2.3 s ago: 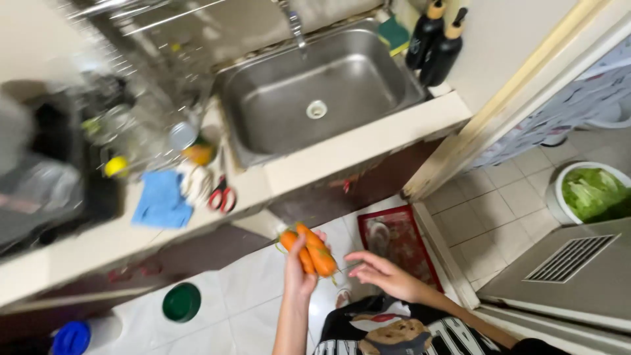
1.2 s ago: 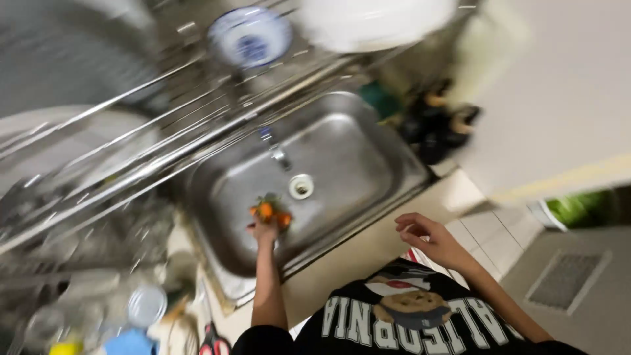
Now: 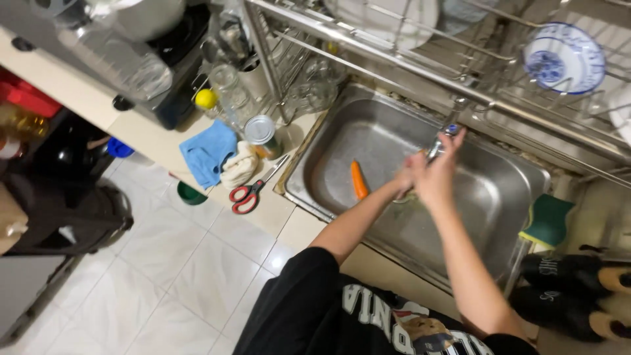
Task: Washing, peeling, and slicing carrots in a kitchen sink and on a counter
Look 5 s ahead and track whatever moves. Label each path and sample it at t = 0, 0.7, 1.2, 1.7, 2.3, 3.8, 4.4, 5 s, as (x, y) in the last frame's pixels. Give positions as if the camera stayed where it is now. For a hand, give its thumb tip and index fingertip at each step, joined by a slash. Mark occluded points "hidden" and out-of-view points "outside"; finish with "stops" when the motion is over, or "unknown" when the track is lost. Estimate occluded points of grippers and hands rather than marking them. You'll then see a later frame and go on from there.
long carrot without stems: (359, 181) (359, 181) (363, 176) (430, 183) (396, 183) (364, 198) (389, 199) (390, 191)
carrot with green stems: (394, 186) (387, 185) (393, 218) stops
metal vegetable peeler: hidden hidden hidden hidden hidden (484, 226) (447, 249) (367, 224)
chrome faucet handle with blue cap: (452, 130) (462, 119) (453, 130) stops
left hand: (424, 160)/(416, 159) (382, 187)/(372, 191) (370, 192)/(358, 183) (434, 170)/(427, 184) (395, 165)/(399, 177) (352, 196)/(352, 194) (365, 200)/(369, 197) (361, 194)/(368, 198)
right hand: (430, 155)/(442, 143) (404, 128)/(409, 117) (444, 141)/(437, 136) (456, 135)/(442, 132) (468, 111)/(484, 94) (492, 258)/(491, 257) (422, 263)/(422, 255) (376, 234)/(374, 230)

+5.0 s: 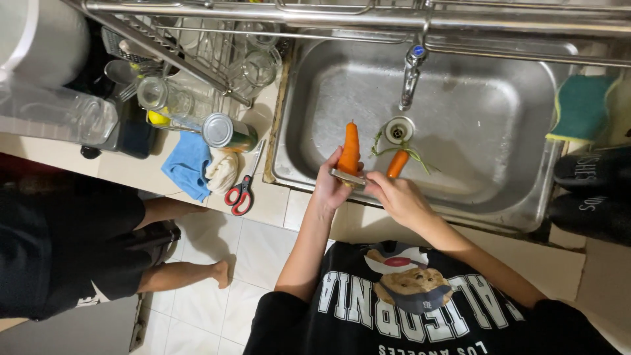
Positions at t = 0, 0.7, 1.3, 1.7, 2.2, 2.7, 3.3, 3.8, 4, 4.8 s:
long carrot without stems: (350, 152) (324, 142) (300, 127) (305, 130) (302, 136) (303, 129) (291, 134) (292, 125) (296, 127) (300, 131)
metal vegetable peeler: (357, 180) (326, 157) (327, 134) (299, 145) (337, 115) (300, 152) (325, 117) (291, 149) (299, 148) (300, 150)
left hand: (342, 148)/(353, 148) (317, 142)/(326, 144) (292, 123)/(307, 127) (294, 124)/(303, 123) (292, 127)/(305, 132) (292, 129)/(303, 125) (279, 131)/(289, 126) (278, 127)/(293, 121) (283, 131)/(300, 127) (287, 130)/(302, 132)
right hand: (369, 188)/(366, 183) (335, 152)/(336, 153) (328, 131)/(332, 135) (305, 144)/(313, 146) (339, 119)/(345, 128) (309, 154)/(317, 151) (329, 119)/(338, 126) (301, 154)/(310, 153) (311, 149)/(315, 148) (309, 152)/(316, 150)

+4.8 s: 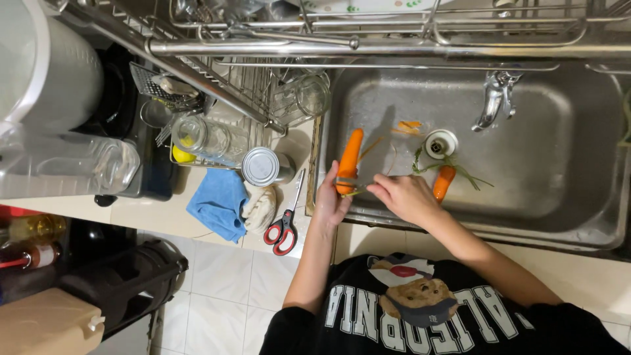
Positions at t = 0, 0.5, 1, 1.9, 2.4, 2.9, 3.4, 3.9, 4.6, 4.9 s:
long carrot without stems: (349, 162) (356, 175) (332, 152) (346, 157) (355, 160) (349, 165) (347, 163) (355, 161) (350, 162) (348, 163)
metal vegetable peeler: (359, 184) (386, 144) (395, 141) (392, 162) (362, 182) (388, 147) (390, 155) (361, 181) (383, 155) (393, 153)
left hand: (336, 162)/(349, 163) (341, 175)/(354, 180) (320, 157)/(336, 140) (333, 159)/(356, 160) (343, 167)/(354, 163) (332, 163)/(355, 165) (336, 162)/(355, 165) (342, 164)/(349, 162) (339, 163)/(357, 165) (337, 161)/(353, 166)
right hand: (372, 187)/(376, 184) (394, 153)/(398, 156) (395, 155)/(407, 162) (398, 160)/(392, 177) (374, 189)/(379, 186) (396, 156)/(400, 161) (400, 165)/(407, 162) (376, 187)/(379, 185) (392, 161)/(395, 163) (402, 161)/(408, 161)

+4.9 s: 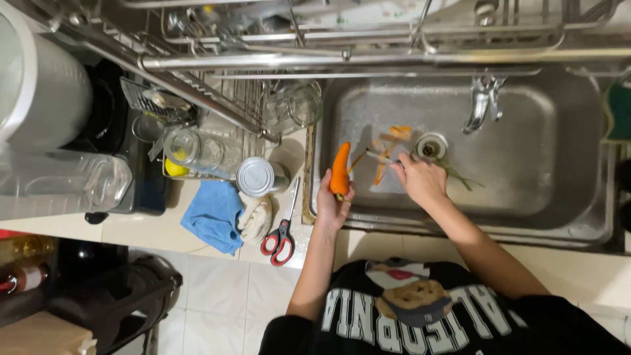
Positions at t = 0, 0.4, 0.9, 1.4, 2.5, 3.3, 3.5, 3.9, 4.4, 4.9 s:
long carrot without stems: (340, 170) (342, 172) (342, 171) (339, 172) (347, 179) (347, 164) (354, 177) (342, 168) (354, 179) (343, 168)
metal vegetable peeler: (384, 158) (387, 156) (369, 166) (379, 161) (369, 148) (355, 188) (374, 150) (366, 165) (375, 146) (361, 180)
left hand: (329, 168)/(345, 172) (330, 168)/(344, 173) (332, 170)/(348, 175) (328, 172)/(344, 176) (334, 184)/(349, 188) (335, 169)/(347, 167) (341, 178)/(354, 178) (331, 169)/(348, 169) (342, 179)/(354, 178) (332, 170)/(340, 160)
right hand: (392, 166)/(399, 165) (395, 165)/(401, 164) (385, 178)/(384, 174) (391, 170)/(395, 167) (383, 159)/(381, 159) (370, 193)/(372, 191) (387, 161)/(387, 161) (379, 174)/(385, 174) (384, 157)/(389, 158) (374, 183)/(377, 186)

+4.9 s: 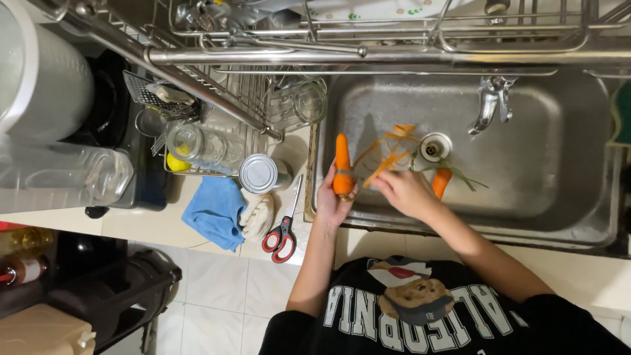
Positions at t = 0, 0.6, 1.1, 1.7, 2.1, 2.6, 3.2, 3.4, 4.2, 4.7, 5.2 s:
long carrot without stems: (343, 165) (354, 174) (348, 164) (362, 185) (348, 168) (360, 184) (362, 181) (361, 178) (356, 170) (380, 149) (398, 156)
metal vegetable peeler: (361, 177) (374, 138) (356, 190) (378, 146) (363, 188) (376, 139) (377, 160) (402, 127) (437, 143) (446, 148) (414, 162)
left hand: (332, 166)/(340, 157) (343, 174)/(350, 166) (336, 163)/(349, 158) (348, 177)/(355, 168) (337, 165)/(346, 157) (348, 180)/(356, 175) (348, 179)/(353, 169) (344, 178)/(351, 171) (345, 166)/(345, 163) (381, 163)/(368, 150) (383, 149)/(385, 153)
right hand: (375, 180)/(377, 184) (392, 150)/(390, 145) (374, 190)/(377, 191) (394, 152)/(399, 158) (377, 190)/(381, 192) (392, 148)/(394, 152) (382, 167)/(391, 175) (411, 146)/(414, 144) (428, 163)/(443, 157) (425, 175)/(436, 167) (418, 185)/(423, 167)

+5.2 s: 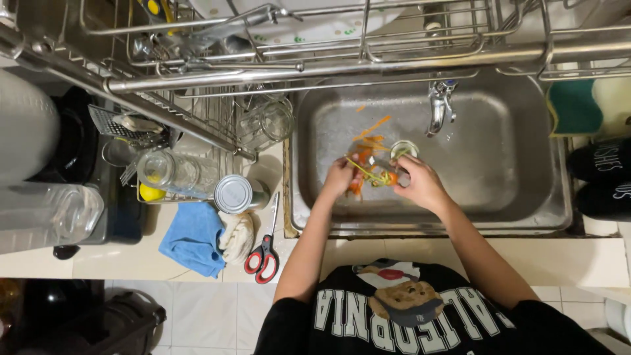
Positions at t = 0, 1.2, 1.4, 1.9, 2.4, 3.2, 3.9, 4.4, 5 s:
carrot with green stems: (391, 178) (349, 163) (358, 158) (367, 154) (375, 173) (393, 176) (386, 161) (375, 175) (368, 159)
metal vegetable peeler: (386, 167) (369, 173) (363, 178) (367, 176) (400, 153) (389, 144) (375, 178) (393, 160) (365, 182)
left hand: (357, 157)/(360, 161) (328, 155)/(344, 154) (343, 157)/(354, 158) (346, 156)/(357, 153) (352, 173)/(363, 175) (364, 167)/(366, 173) (353, 169)/(368, 182) (347, 182)/(362, 196) (342, 172)/(354, 174)
right hand: (392, 188)/(395, 170) (391, 183)/(383, 179) (384, 187)/(382, 188) (386, 187)/(387, 187) (409, 164)/(409, 162) (381, 158)/(377, 154) (390, 187)/(390, 185) (400, 166)/(400, 170) (379, 185)/(380, 181)

